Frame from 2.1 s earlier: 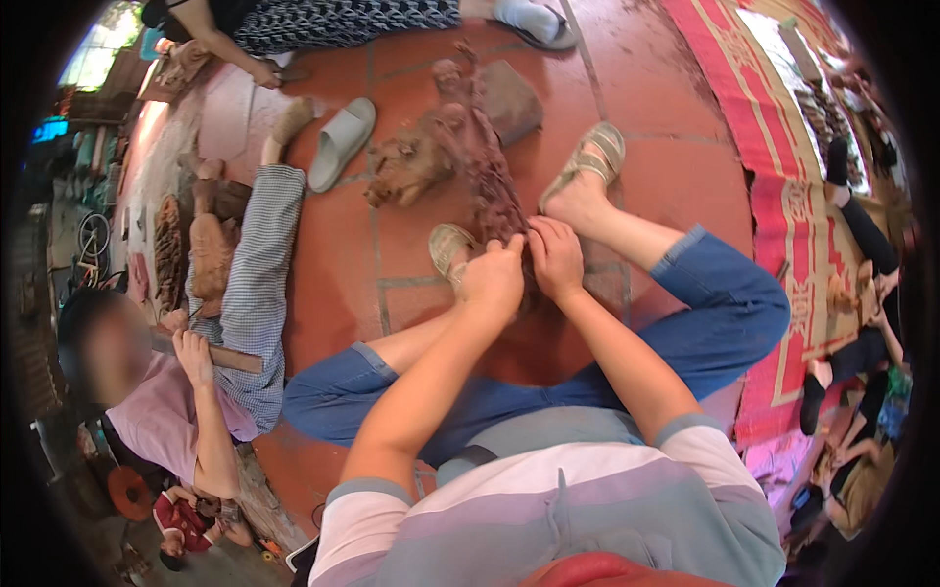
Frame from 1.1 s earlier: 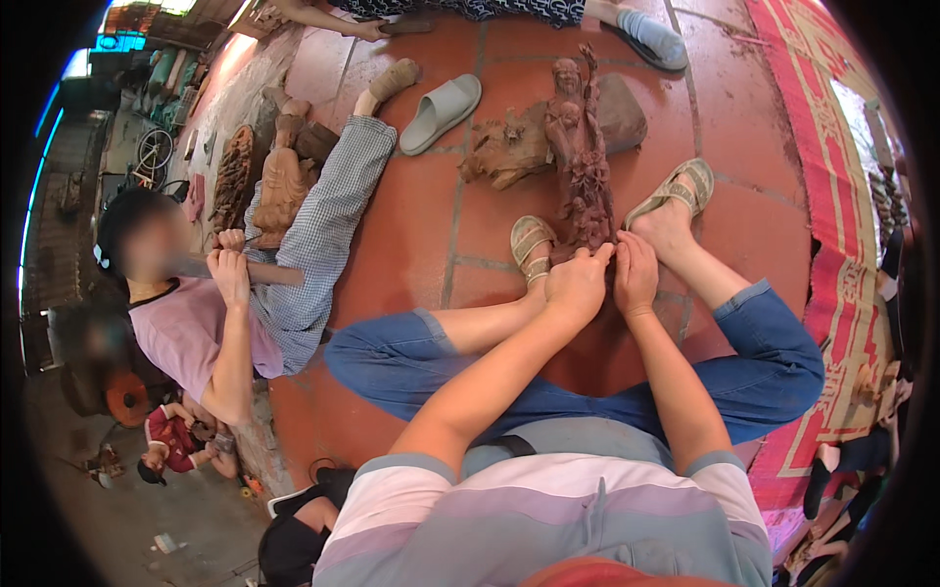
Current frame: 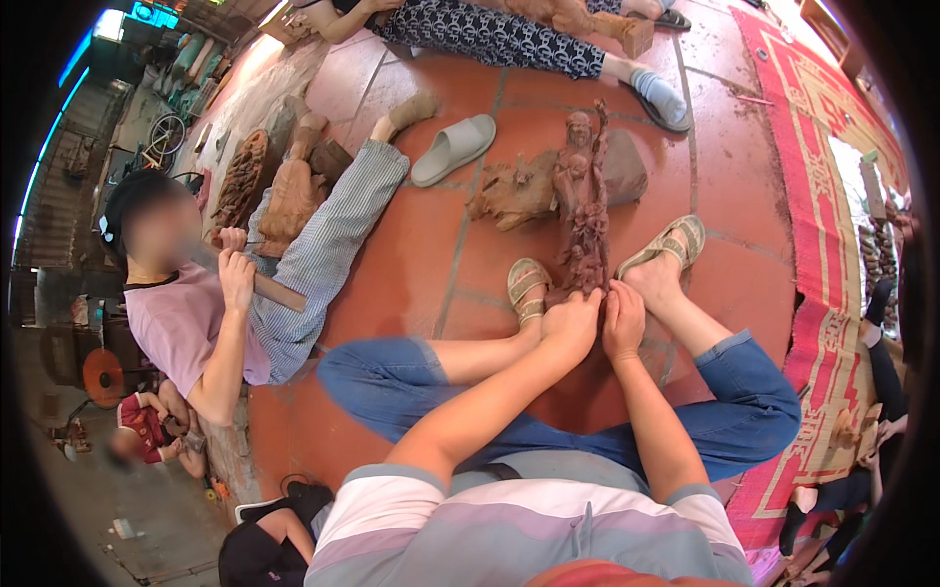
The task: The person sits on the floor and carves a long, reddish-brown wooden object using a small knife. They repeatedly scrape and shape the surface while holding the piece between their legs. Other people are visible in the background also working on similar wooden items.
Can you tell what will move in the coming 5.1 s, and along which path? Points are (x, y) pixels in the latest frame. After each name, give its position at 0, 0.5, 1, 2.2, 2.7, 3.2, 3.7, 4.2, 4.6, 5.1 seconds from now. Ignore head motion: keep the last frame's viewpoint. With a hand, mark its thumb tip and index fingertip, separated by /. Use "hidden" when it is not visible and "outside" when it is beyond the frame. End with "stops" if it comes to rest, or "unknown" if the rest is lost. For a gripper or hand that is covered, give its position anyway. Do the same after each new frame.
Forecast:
small thin scraping tool: hidden hidden hidden hidden hidden hidden hidden hidden (603, 366) (628, 347)
left hand: (586, 314)/(589, 298) (587, 315)/(590, 303) (589, 308)/(587, 301) (573, 314)/(579, 296) (586, 303)/(584, 293) (591, 314)/(591, 303) (588, 306)/(589, 292) (585, 306)/(584, 295) (584, 364)/(594, 354) (588, 337)/(583, 311)
right hand: (612, 294)/(613, 284) (613, 294)/(613, 284) (612, 293)/(612, 283) (605, 295)/(606, 284) (609, 290)/(609, 281) (616, 292)/(616, 281) (617, 288)/(613, 280) (617, 289)/(614, 278) (642, 308)/(630, 299) (629, 360)/(637, 334)

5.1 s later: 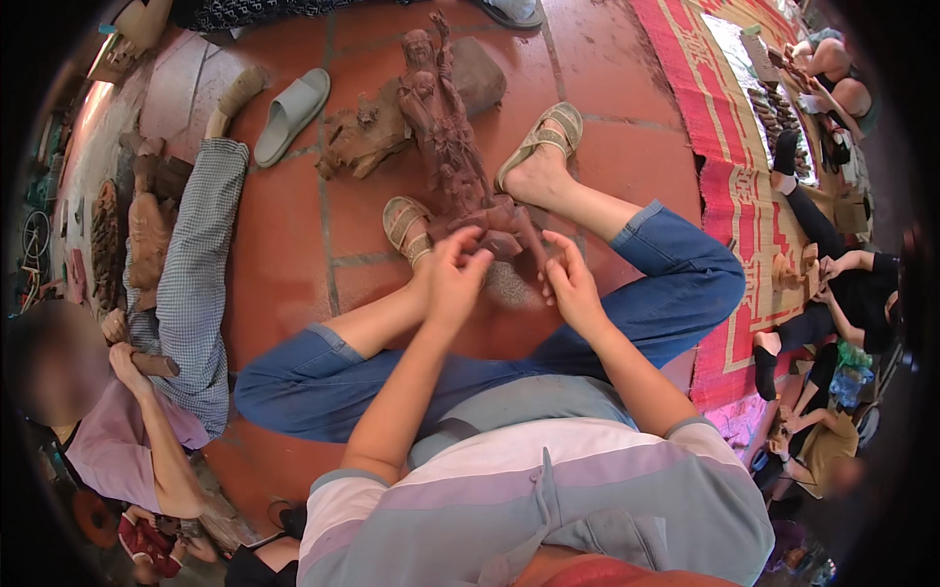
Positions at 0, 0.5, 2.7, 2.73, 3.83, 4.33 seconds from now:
small thin scraping tool: (536, 252) (490, 214) (544, 240) (552, 243) (526, 236) (518, 294)
left hand: (489, 256)/(474, 231) (467, 245)/(451, 215) (466, 242)/(449, 212) (466, 241)/(449, 211) (464, 245)/(446, 211) (509, 271)/(510, 263)
right hand: (542, 265)/(540, 237) (499, 224)/(495, 213) (548, 243)/(547, 239) (552, 240)/(551, 235) (539, 249)/(533, 242) (525, 304)/(525, 291)

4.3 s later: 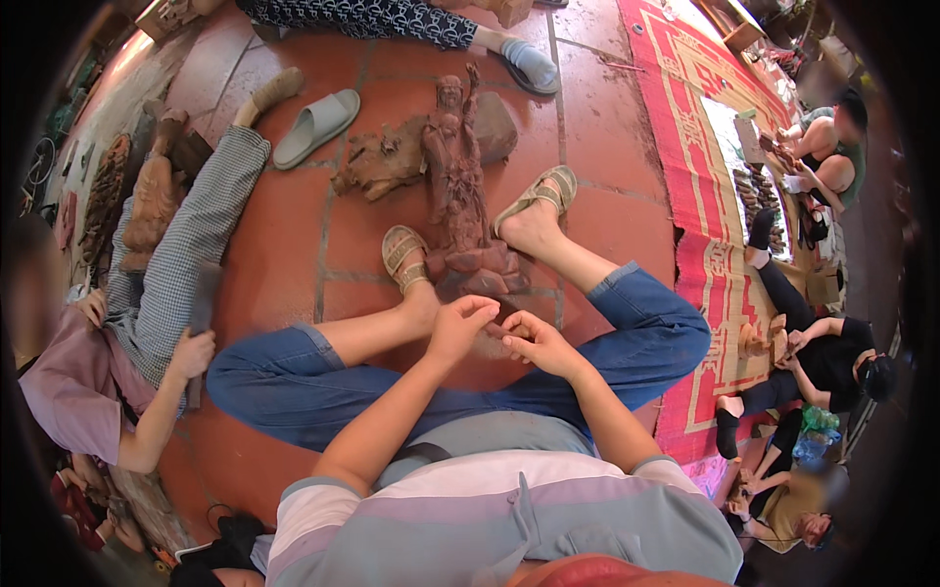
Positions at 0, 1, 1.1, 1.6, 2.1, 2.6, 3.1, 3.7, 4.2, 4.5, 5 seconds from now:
small thin scraping tool: (499, 332) (490, 260) (500, 274) (516, 281) (509, 260) (490, 240) (499, 251) (506, 277) (506, 268) (509, 258) (507, 283)
left hand: (494, 309)/(495, 302) (473, 291)/(453, 247) (471, 292)/(450, 248) (469, 303)/(445, 244) (468, 301)/(444, 245) (469, 302)/(445, 247) (471, 301)/(445, 246) (470, 301)/(443, 247) (470, 299)/(444, 246) stops
right hand: (505, 341)/(506, 329) (512, 266)/(509, 260) (516, 278)/(516, 274) (523, 278)/(521, 275) (513, 262)/(512, 258) (510, 256)/(513, 254) (506, 264)/(509, 259) (511, 284)/(512, 277) (511, 268)/(508, 266) (511, 264)/(506, 262) (518, 295)/(517, 293)

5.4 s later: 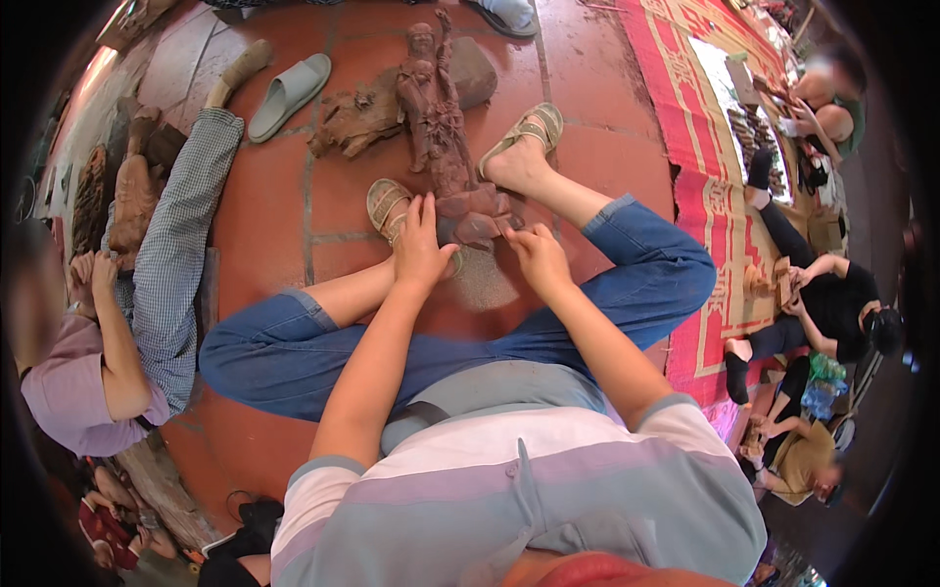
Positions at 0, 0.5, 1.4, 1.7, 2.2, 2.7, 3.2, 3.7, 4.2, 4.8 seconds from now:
small thin scraping tool: (504, 227) (521, 217) (527, 172) (458, 217) (461, 213) (493, 191) (432, 239) (419, 237) (381, 192) (457, 203)
left hand: (454, 247)/(428, 194) (446, 249)/(428, 195) (451, 249)/(431, 195) (401, 220)/(364, 179) (313, 192)/(295, 162) (424, 223)/(419, 195) (432, 256)/(442, 242) (417, 242)/(427, 232) (377, 209)/(382, 197) (415, 219)/(433, 204)
right hand: (515, 244)/(514, 241) (533, 217)/(529, 214) (524, 177)/(535, 170) (470, 220)/(476, 215) (468, 231)/(467, 212) (497, 182)/(496, 173) (488, 183)/(485, 174) stops

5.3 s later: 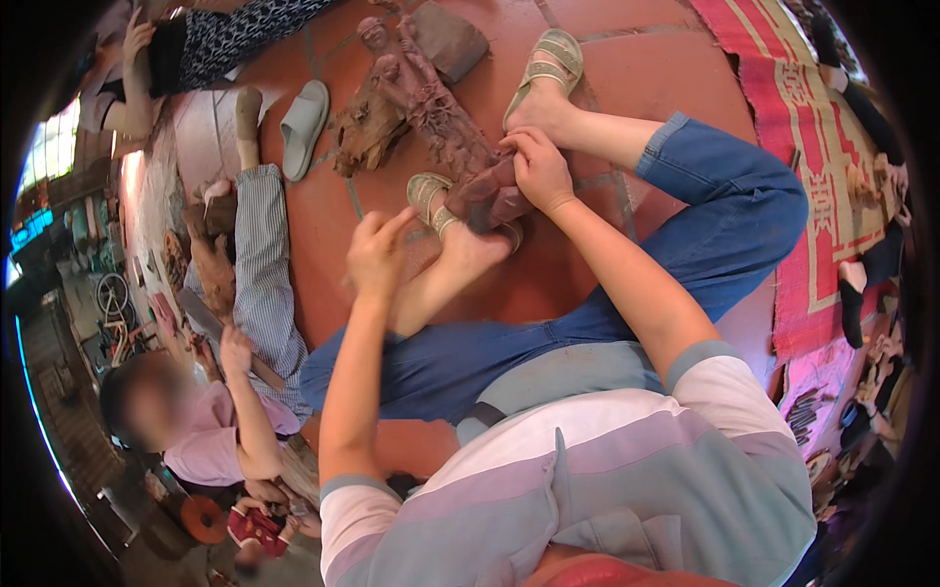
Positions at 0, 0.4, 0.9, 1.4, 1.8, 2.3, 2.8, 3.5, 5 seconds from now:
small thin scraping tool: (416, 213) (421, 213) (436, 204) (430, 217) (476, 199) (476, 195) (491, 187) (465, 200) (458, 198)
left hand: (412, 231)/(418, 216) (420, 228)/(426, 218) (416, 233)/(427, 218) (412, 238)/(423, 221) (450, 219)/(468, 202) (442, 217)/(462, 198) (462, 222)/(483, 193) (418, 230)/(441, 202) (426, 226)/(448, 199)

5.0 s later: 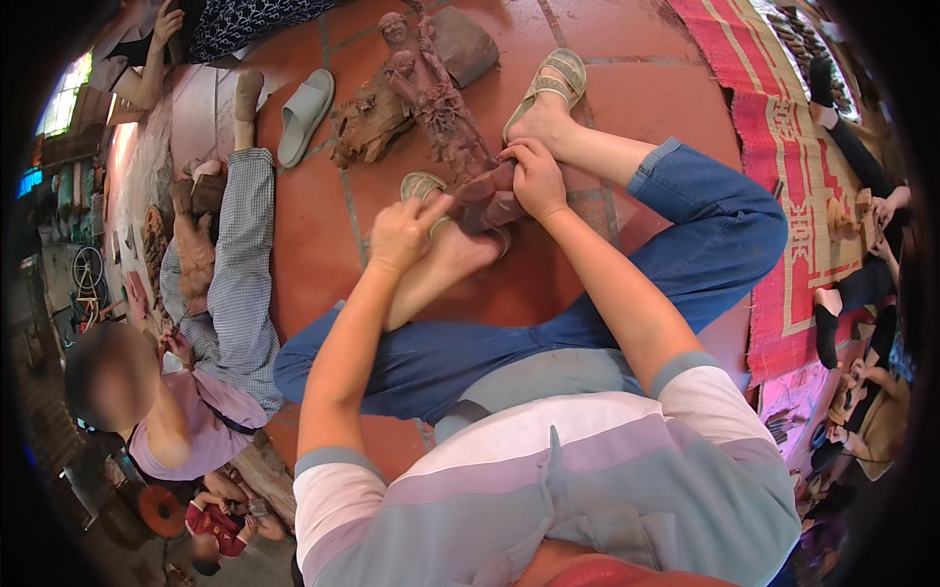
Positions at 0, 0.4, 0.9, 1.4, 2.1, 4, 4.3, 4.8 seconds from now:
small thin scraping tool: (458, 197) (475, 192) (447, 193) (416, 213) hidden (417, 199) (445, 193) (423, 212)
left hand: (423, 220)/(449, 196) (435, 219)/(464, 193) (418, 227)/(440, 195) (401, 238)/(416, 208) (437, 217)/(456, 188) (416, 206)/(413, 207) (419, 211)/(419, 202) (420, 215)/(427, 201)

